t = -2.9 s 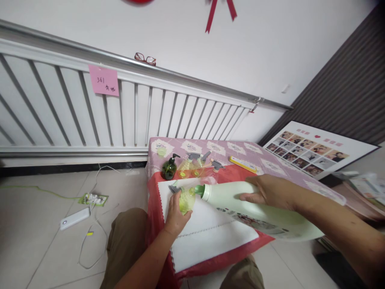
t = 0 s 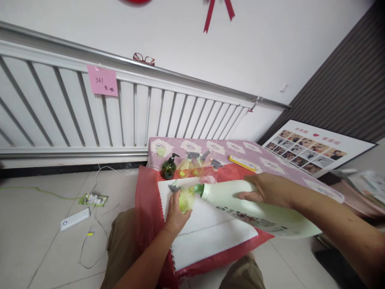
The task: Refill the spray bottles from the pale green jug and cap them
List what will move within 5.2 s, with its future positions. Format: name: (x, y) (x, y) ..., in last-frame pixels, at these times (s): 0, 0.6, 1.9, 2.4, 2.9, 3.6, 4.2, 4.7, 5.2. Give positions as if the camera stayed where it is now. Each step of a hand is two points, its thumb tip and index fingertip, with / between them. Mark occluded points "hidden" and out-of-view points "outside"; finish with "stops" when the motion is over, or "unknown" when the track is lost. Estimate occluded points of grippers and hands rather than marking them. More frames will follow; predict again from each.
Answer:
pale green detergent jug: (256, 207) (256, 208) (256, 208) (256, 208) (251, 207) (237, 205) stops
yellow ribbed spray bottle: (186, 200) (186, 200) (186, 200) (186, 200) (186, 200) (191, 205) (193, 207) stops
left hand: (188, 209)/(181, 190) (188, 209)/(180, 190) (188, 209)/(180, 190) (188, 209)/(180, 190) (188, 208)/(179, 191) (191, 215)/(183, 194) (175, 194)/(173, 184) (181, 196)/(180, 190) (176, 200)/(175, 194)
right hand: (237, 193)/(250, 193) (237, 193)/(250, 193) (237, 193)/(250, 194) (238, 194)/(251, 194) (245, 182)/(252, 187) (250, 215)/(248, 217) (248, 214)/(247, 214) stops

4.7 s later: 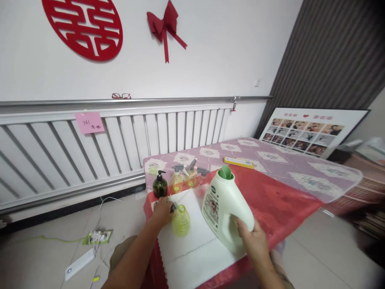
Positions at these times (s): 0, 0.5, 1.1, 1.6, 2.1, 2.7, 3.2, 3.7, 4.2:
grey trigger spray head: (173, 208) (169, 212) (156, 216) (173, 218) (188, 189) (198, 176) (189, 192) (189, 203) (187, 207)
left hand: (174, 212)/(173, 206) (170, 218)/(169, 212) (157, 226)/(158, 216) (177, 231)/(176, 218) (167, 198)/(163, 183) (185, 232)/(173, 206) (185, 233)/(175, 209) stops
right hand: (237, 217)/(239, 218) (237, 217)/(239, 215) (238, 218)/(243, 215) (195, 221)/(182, 212) (194, 190)/(190, 182) (190, 183)/(197, 189) (182, 197)/(186, 200) (182, 208)/(181, 207) (180, 210)/(178, 204)

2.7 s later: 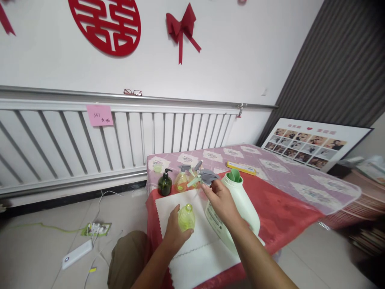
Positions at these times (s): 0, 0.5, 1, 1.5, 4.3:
grey trigger spray head: (208, 177) (194, 191) (192, 201) (190, 204) (186, 202)
right hand: (202, 183)/(208, 189) (191, 196)/(194, 199) (189, 206)/(188, 206) (187, 209)/(185, 202) (189, 210)/(186, 207)

